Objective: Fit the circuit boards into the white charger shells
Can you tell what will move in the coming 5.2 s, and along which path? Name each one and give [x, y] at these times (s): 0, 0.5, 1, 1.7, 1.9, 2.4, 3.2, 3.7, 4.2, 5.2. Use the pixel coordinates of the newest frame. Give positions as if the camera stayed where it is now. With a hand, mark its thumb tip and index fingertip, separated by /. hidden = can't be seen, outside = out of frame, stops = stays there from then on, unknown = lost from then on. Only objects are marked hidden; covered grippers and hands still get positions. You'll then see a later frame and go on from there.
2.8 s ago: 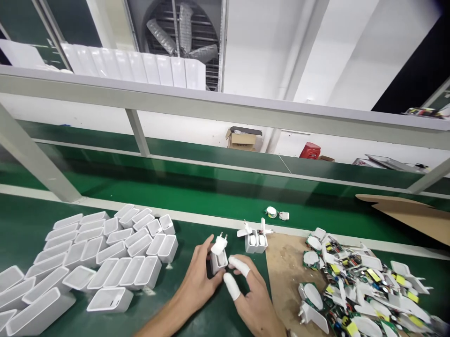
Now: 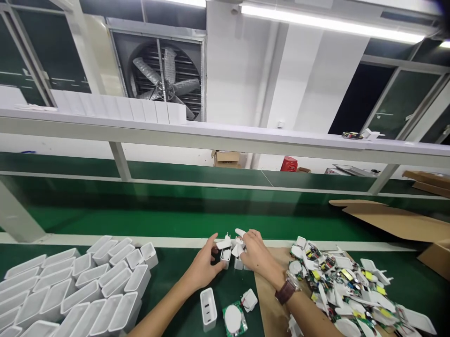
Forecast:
white charger shell: [208, 308] [210, 307] [209, 304] [206, 296] [203, 305] [205, 300] [207, 303] [209, 304] [210, 307] [214, 300]
circuit board with plug cap: [235, 318] [235, 318] [234, 308] [225, 275] [231, 274] [216, 293] [213, 295] [213, 294] [214, 303] [210, 301]
left hand: [225, 263]/[220, 235] [215, 307]/[214, 254] [204, 322]/[214, 272] [206, 310]/[206, 265] outside/[207, 266] [202, 305]/[212, 270] [203, 309]/[214, 270] [202, 313]/[214, 271] [208, 319]/[218, 274] [217, 327]/[199, 262]
right hand: [246, 252]/[236, 244] [259, 321]/[238, 293] [245, 305]/[238, 286] [237, 284]/[229, 262] [241, 283]/[234, 262] [232, 306]/[220, 283] [230, 305]/[218, 280] [228, 300]/[217, 275] [222, 310]/[215, 283] [232, 309]/[213, 302]

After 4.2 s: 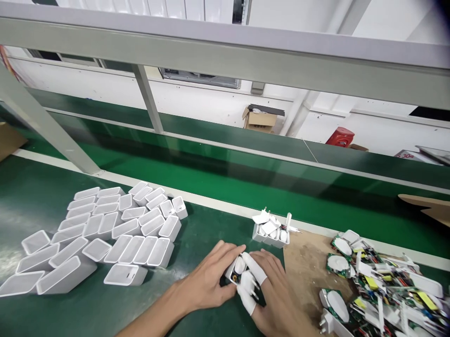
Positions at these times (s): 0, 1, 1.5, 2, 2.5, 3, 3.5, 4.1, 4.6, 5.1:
white charger with loose plug cap: [259, 228] [259, 228] [259, 228] [259, 228] [259, 228] [259, 228] [259, 228] [246, 224] [243, 175] [197, 165]
row of white chargers: [275, 232] [275, 232] [275, 232] [275, 232] [275, 232] [275, 232] [264, 233] [248, 229] [247, 177] [205, 167]
white charger shell: [234, 270] [240, 261] [242, 259] [239, 265] [242, 277] [237, 262] [248, 232] [243, 218] [238, 172] [190, 165]
circuit board with plug cap: [240, 271] [236, 263] [237, 260] [234, 264] [243, 270] [235, 256] [248, 224] [242, 210] [236, 167] [190, 157]
left hand: [231, 279]/[246, 246] [243, 296]/[227, 229] [230, 266]/[234, 253] [229, 267]/[232, 255] [242, 279]/[236, 247] [234, 257]/[229, 227] [254, 240]/[242, 208] [249, 235]/[231, 198] [250, 182]/[230, 162] [231, 181]/[201, 154]
right hand: [249, 282]/[245, 257] [258, 281]/[239, 270] [253, 277]/[241, 266] [248, 275]/[237, 260] [253, 267]/[238, 260] [265, 264]/[261, 247] unknown

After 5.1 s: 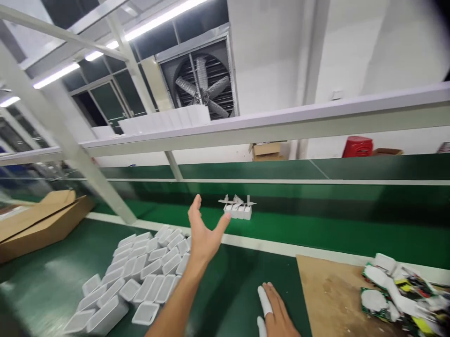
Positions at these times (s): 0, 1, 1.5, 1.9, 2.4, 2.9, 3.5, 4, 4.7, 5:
white charger shell: [174, 288] [250, 280] [249, 285] [243, 283] [242, 280] [243, 276] [246, 288] [246, 292] stops
circuit board with plug cap: hidden outside [300, 315] [271, 288] [269, 292] [268, 289] [256, 287] [250, 289] stops
left hand: [225, 215]/[201, 198] [252, 292]/[251, 297] [250, 297]/[253, 282] [244, 294]/[246, 265] [243, 293]/[241, 258] [245, 291]/[238, 250] [250, 297]/[248, 271] [248, 297]/[250, 274] [247, 300]/[252, 275] [249, 302]/[253, 275]

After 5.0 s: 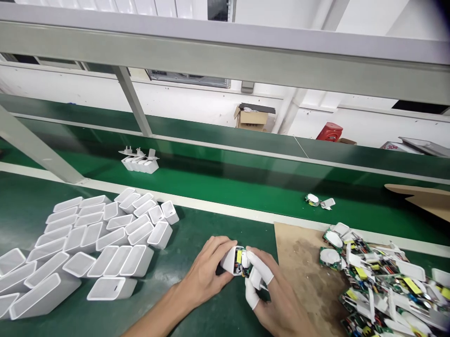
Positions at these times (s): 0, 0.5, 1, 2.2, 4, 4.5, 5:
white charger shell: [231, 260] [237, 259] [237, 259] [238, 265] [268, 239] stops
circuit board with plug cap: [240, 261] [234, 259] [238, 255] [234, 260] [271, 233] stops
circuit board with plug cap: [314, 199] [314, 199] [314, 199] [314, 199] [249, 188] [247, 258] [231, 283]
left hand: [231, 266]/[239, 244] [231, 266]/[234, 236] [233, 267]/[233, 238] [227, 259]/[225, 266] [251, 183]/[246, 176] [238, 232]/[236, 222] [125, 294]/[117, 294]
right hand: [256, 278]/[246, 251] [246, 277]/[236, 258] [248, 273]/[235, 257] [243, 277]/[236, 260] unknown

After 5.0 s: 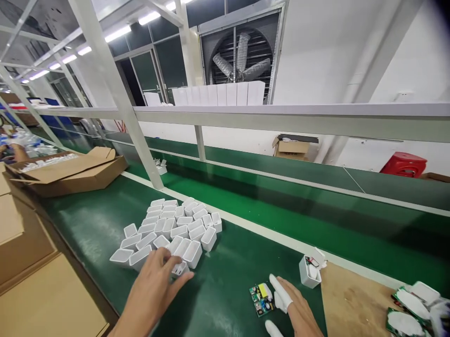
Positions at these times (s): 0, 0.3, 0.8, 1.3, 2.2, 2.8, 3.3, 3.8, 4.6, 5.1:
circuit board with plug cap: [270, 282] [262, 294] [273, 290] [287, 271] [285, 273] [286, 274] [283, 279] [268, 269] stops
white charger shell: [179, 270] [226, 287] [261, 256] [265, 269] [268, 274] [269, 273] [272, 279] stops
left hand: [192, 266]/[185, 266] [220, 295]/[222, 301] [254, 270]/[261, 259] [264, 278]/[266, 243] [264, 281]/[270, 244] [265, 280]/[271, 244] [270, 291]/[274, 250] [268, 272]/[264, 238] [264, 275]/[265, 244] [270, 287]/[264, 241]

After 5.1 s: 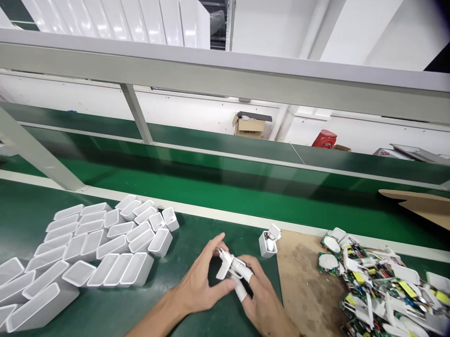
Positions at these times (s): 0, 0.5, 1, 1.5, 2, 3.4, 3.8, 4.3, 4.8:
circuit board with plug cap: [232, 266] [240, 268] [242, 255] [259, 237] [262, 239] stops
white charger shell: [235, 269] [240, 274] [235, 260] [258, 244] stops
white charger shell: [136, 269] [136, 269] [136, 269] [136, 269] [137, 270] [209, 250] [213, 256] [212, 261] [202, 250]
circuit board with plug cap: [328, 263] [328, 263] [328, 263] [328, 263] [328, 263] [240, 274] [244, 270] [238, 271] [240, 270]
left hand: [233, 283]/[225, 236] [241, 287]/[230, 248] [233, 269]/[230, 238] [256, 259]/[253, 222] [139, 276]/[133, 277] [209, 256]/[203, 267] [219, 268]/[214, 259] [219, 279]/[220, 236] [195, 248]/[215, 251]
right hand: [241, 279]/[231, 263] [251, 268]/[238, 268] [254, 270]/[245, 256] [281, 256]/[288, 236] unknown

